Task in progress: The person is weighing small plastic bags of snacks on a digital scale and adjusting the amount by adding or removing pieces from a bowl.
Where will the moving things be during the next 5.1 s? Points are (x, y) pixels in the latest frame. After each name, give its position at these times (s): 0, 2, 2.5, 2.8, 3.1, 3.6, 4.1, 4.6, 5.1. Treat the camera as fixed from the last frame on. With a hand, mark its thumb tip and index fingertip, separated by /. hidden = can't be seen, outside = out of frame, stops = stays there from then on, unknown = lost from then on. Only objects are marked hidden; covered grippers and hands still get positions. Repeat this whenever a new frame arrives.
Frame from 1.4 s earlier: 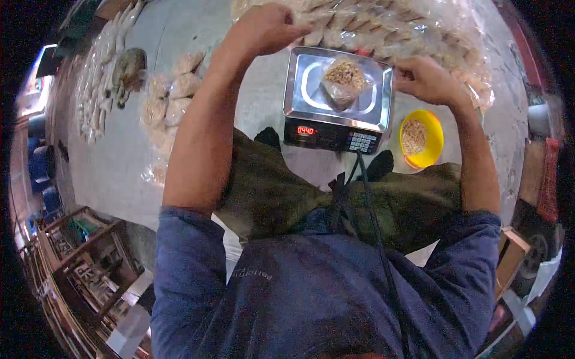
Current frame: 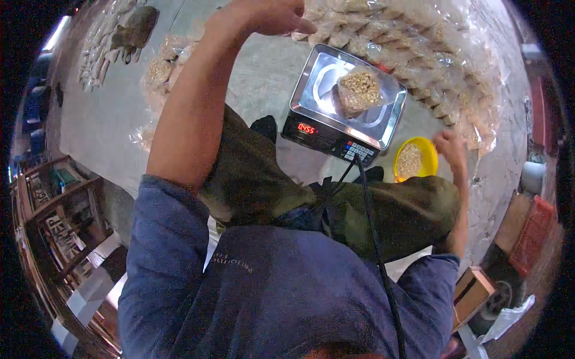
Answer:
left hand: (314, 29)/(292, 18) (329, 61)/(311, 44) (329, 67)/(315, 50) (328, 68)/(318, 52) (328, 66)/(313, 49) (334, 62)/(317, 45) (333, 60)/(321, 43) (327, 61)/(315, 45) (330, 62)/(323, 40)
right hand: (436, 135)/(437, 139) (415, 178)/(417, 178) (412, 182)/(414, 182) (411, 182)/(414, 183) (411, 180)/(414, 181) (449, 126)/(450, 123) (369, 96)/(366, 93) (365, 93)/(362, 86) (456, 121)/(452, 114)

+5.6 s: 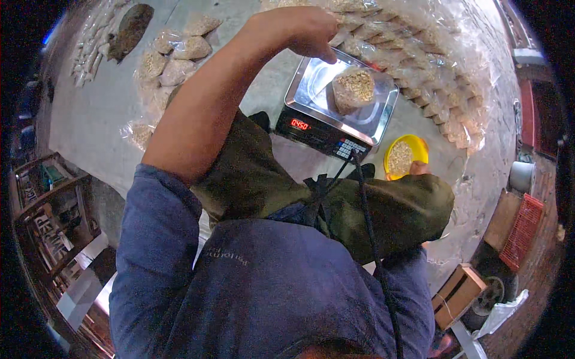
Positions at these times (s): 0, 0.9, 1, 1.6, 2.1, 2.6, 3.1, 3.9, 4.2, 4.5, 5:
small clear plastic bag of snacks: (353, 91) (348, 76) (293, 55) (182, 52) stops
small clear plastic bag of snacks: hidden hidden hidden hidden (379, 30) (386, 26) (370, 112) (364, 110) (362, 109) (368, 106) (369, 98)
left hand: (329, 60)/(311, 43) (337, 54)/(331, 51) (288, 26)/(274, 25) (184, 51)/(177, 55) (181, 61)/(170, 49) (282, 61)/(284, 42) (392, 81)/(379, 95) (358, 99)/(354, 97) (356, 97)/(352, 98) (362, 91)/(356, 99) (362, 78)/(358, 87)
right hand: (411, 162)/(415, 162) (426, 174)/(432, 171) (429, 172)/(435, 168) (445, 74)/(446, 66) (384, 4)/(389, 4) (412, 4)/(416, 8) (383, 108)/(386, 105) (382, 102)/(391, 90) (373, 112)/(381, 118) (376, 104)/(387, 105) (401, 97)/(403, 101)

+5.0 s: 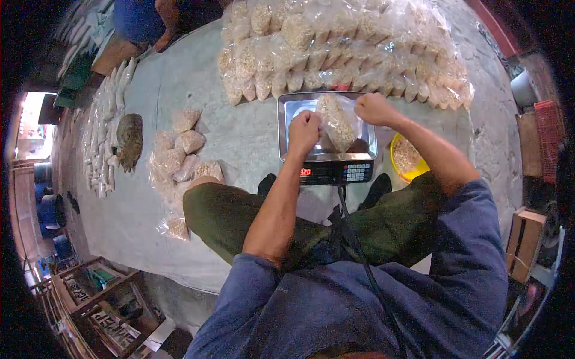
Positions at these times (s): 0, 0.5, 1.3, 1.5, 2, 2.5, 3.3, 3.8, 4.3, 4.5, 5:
handful of snack pieces: hidden hidden hidden hidden hidden hidden hidden (338, 122) (370, 105) (414, 111) hidden
left hand: (317, 113)/(319, 122) (333, 116)/(310, 94) (341, 109)/(340, 104) (341, 116)/(338, 114) (352, 117)/(356, 97) (291, 111)/(281, 88) (272, 125)/(262, 100) (273, 122)/(262, 99) (275, 119)/(265, 95) (264, 117)/(256, 95) (265, 116)/(248, 101)
right hand: (357, 108)/(362, 110) (347, 131)/(341, 122) (369, 126)/(368, 122) (375, 125)/(371, 121) (372, 132)/(364, 127) (364, 113)/(358, 104) (332, 118)/(328, 111) (343, 124)/(335, 119) (365, 109)/(363, 104) (408, 111)/(406, 107) (407, 148)/(407, 144)

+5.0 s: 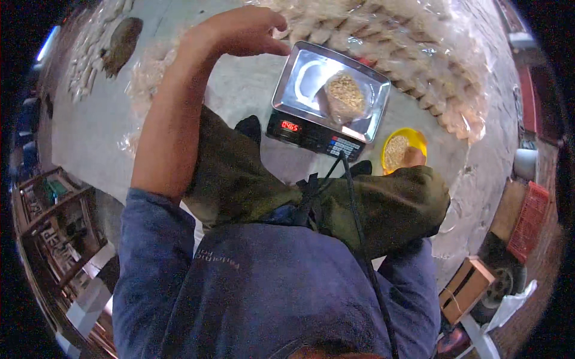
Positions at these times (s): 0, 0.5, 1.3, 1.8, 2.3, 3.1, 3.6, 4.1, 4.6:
left hand: (289, 49)/(276, 28) (294, 44)/(285, 24) (295, 63)/(292, 37) (299, 64)/(298, 40) (299, 60)/(300, 35) (297, 56)/(286, 32) (296, 55)/(285, 31) (302, 65)/(299, 44) (302, 65)/(302, 46)
right hand: (404, 152)/(406, 148) (413, 158)/(412, 158) (375, 95)/(371, 91) (354, 109)/(351, 101) (383, 94)/(382, 90) (412, 150)/(415, 145) (426, 142)/(422, 141) (361, 100)/(362, 97) (367, 98)/(364, 91)

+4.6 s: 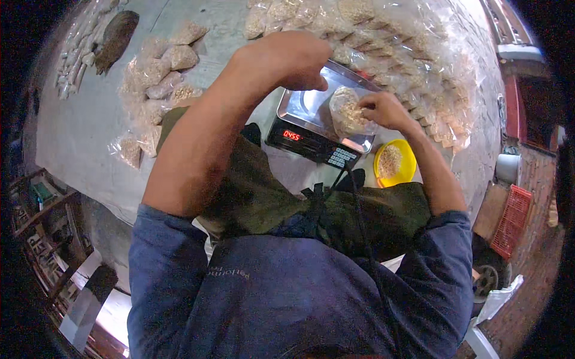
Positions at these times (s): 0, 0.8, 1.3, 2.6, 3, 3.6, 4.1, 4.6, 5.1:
small clear plastic bag of snacks: (348, 112) (348, 112) (352, 121) (280, 79) (223, 73) hidden hidden (197, 71) (197, 71)
small clear plastic bag of snacks: hidden hidden hidden (288, 15) (288, 15) (269, 14) (307, 22) (341, 116) (349, 113)
left hand: (319, 83)/(317, 63) (349, 97)/(345, 77) (369, 113)/(373, 89) (275, 60)/(256, 54) (215, 72)/(209, 68) (272, 8)/(271, 6) (300, 8)/(289, 4) (348, 90)/(343, 86) (339, 121)/(327, 108)
right hand: (364, 112)/(361, 105) (403, 160)/(405, 161) (397, 159)/(399, 160) (406, 162)/(405, 161) (414, 166)/(415, 167) (401, 159)/(402, 157) (418, 120)/(426, 97) (360, 90)/(358, 85) (372, 118)/(375, 117)

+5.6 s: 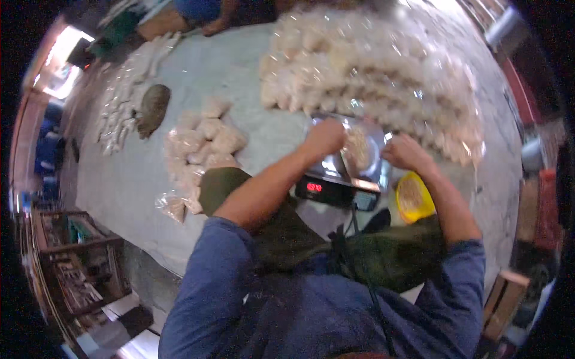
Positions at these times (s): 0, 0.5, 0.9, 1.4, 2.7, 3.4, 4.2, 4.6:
left hand: (340, 140)/(335, 137) (335, 137)/(336, 135) (348, 139)/(356, 134) (354, 131)/(361, 123) (310, 102)/(297, 75) (312, 104)/(301, 78) (315, 106)/(302, 77) (329, 97)/(316, 67)
right hand: (384, 153)/(388, 152) (385, 161)/(386, 161) (382, 160)/(376, 152) (380, 163)/(376, 152) (369, 160)/(362, 160) (361, 157)/(353, 150) (429, 148)/(425, 145) (452, 189)/(455, 187)

